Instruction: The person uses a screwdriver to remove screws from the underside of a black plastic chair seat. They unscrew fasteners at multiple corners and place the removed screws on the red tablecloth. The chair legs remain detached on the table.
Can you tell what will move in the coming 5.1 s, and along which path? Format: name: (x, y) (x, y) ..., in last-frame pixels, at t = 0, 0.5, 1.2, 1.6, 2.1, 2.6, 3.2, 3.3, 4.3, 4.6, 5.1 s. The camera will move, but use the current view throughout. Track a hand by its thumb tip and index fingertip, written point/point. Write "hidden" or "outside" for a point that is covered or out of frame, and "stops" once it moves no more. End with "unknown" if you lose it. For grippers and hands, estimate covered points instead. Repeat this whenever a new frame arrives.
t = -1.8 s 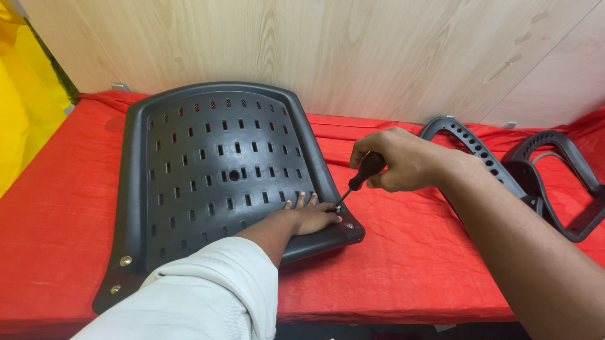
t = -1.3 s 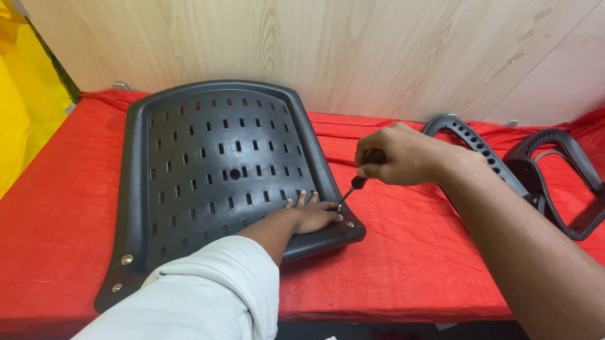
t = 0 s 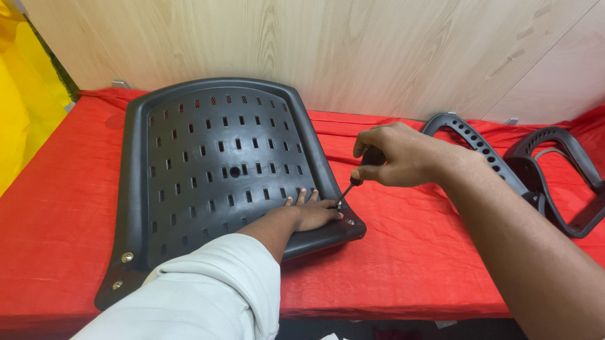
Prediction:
black-handled screwdriver: (361, 175) (363, 175) (363, 174) (363, 174) (379, 167) (367, 195) (361, 205) (365, 212) stops
small silver screw: (338, 205) (339, 205) (339, 206) (338, 206) (339, 204) (339, 204) (339, 204) (340, 204) (349, 193) (382, 197) (388, 213)
right hand: (361, 176)/(364, 159) (376, 177)/(362, 166) (379, 174)/(368, 168) (383, 173)/(368, 166) (403, 163)/(391, 153) (372, 208)/(382, 198) (356, 205)/(364, 198) (345, 202)/(350, 197) (355, 194)/(356, 191) (382, 203)/(384, 202) (388, 218)/(391, 215)

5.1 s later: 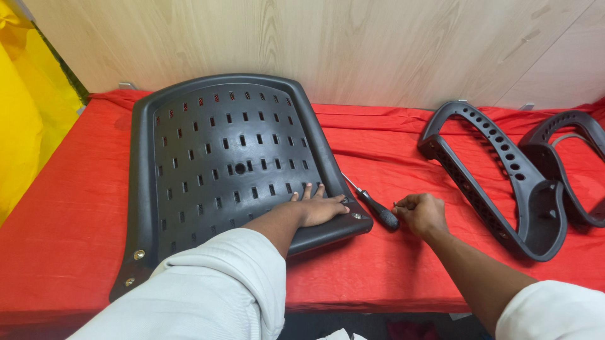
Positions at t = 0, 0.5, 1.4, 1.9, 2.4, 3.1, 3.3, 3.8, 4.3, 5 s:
black-handled screwdriver: (372, 205) (370, 202) (397, 172) (393, 181) (386, 180) (380, 178) stops
right hand: (396, 211)/(399, 207) (379, 213)/(387, 201) (403, 162)/(411, 151) (410, 174)/(409, 158) (398, 173)/(398, 154) (378, 165)/(382, 136) (374, 171)/(377, 140) (371, 166)/(379, 133) (376, 159)/(384, 125) (386, 166)/(379, 128)

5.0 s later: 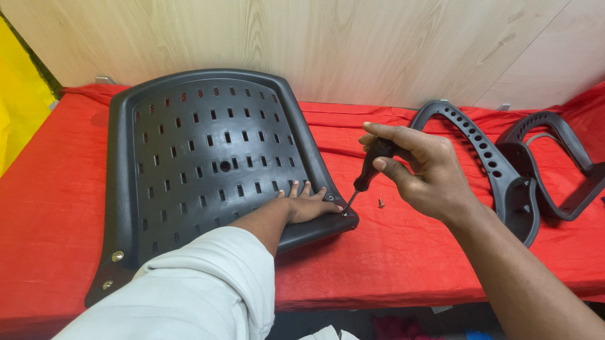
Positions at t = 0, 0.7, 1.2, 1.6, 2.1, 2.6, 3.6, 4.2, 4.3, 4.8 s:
black-handled screwdriver: (367, 175) (367, 176) (366, 177) (365, 178) (364, 173) (360, 182) (371, 187) (363, 186) (364, 187) (367, 182)
right hand: (374, 163)/(367, 126) (374, 165)/(372, 129) (374, 164)/(374, 132) (374, 165)/(369, 135) (361, 160)/(365, 132) (354, 174)/(359, 148) (384, 182)/(377, 156) (369, 182)/(366, 150) (368, 183)/(366, 154) (376, 171)/(370, 142)

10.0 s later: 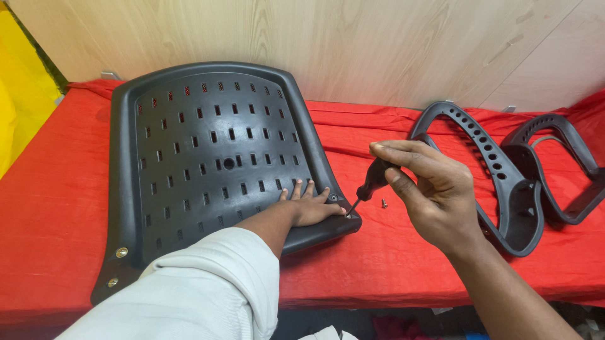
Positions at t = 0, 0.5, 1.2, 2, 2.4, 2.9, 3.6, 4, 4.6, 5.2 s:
right hand: (383, 175)/(376, 151) (379, 176)/(376, 148) (383, 170)/(376, 146) (372, 168)/(379, 166) (371, 175)/(384, 171) (377, 181)/(374, 170) (395, 189)/(379, 178) (380, 176)/(382, 165) (375, 173)/(384, 162) (373, 175)/(384, 163)

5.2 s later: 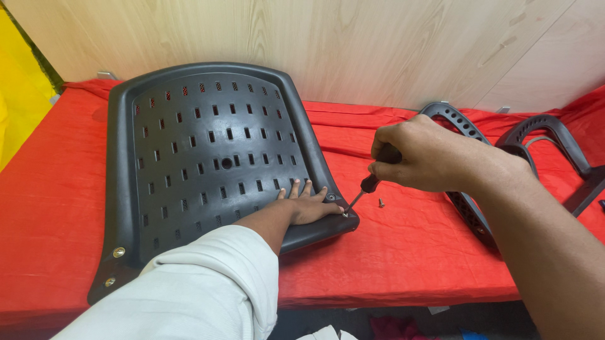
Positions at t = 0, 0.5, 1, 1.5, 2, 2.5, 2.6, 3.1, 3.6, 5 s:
right hand: (372, 173)/(382, 162) (371, 176)/(373, 159) (383, 185)/(367, 173) (382, 174)/(381, 159) (386, 181)/(368, 163) (385, 175)/(375, 158) (382, 171)/(380, 159) (378, 176)/(375, 161) (381, 177)/(374, 164) (376, 176)/(364, 164)

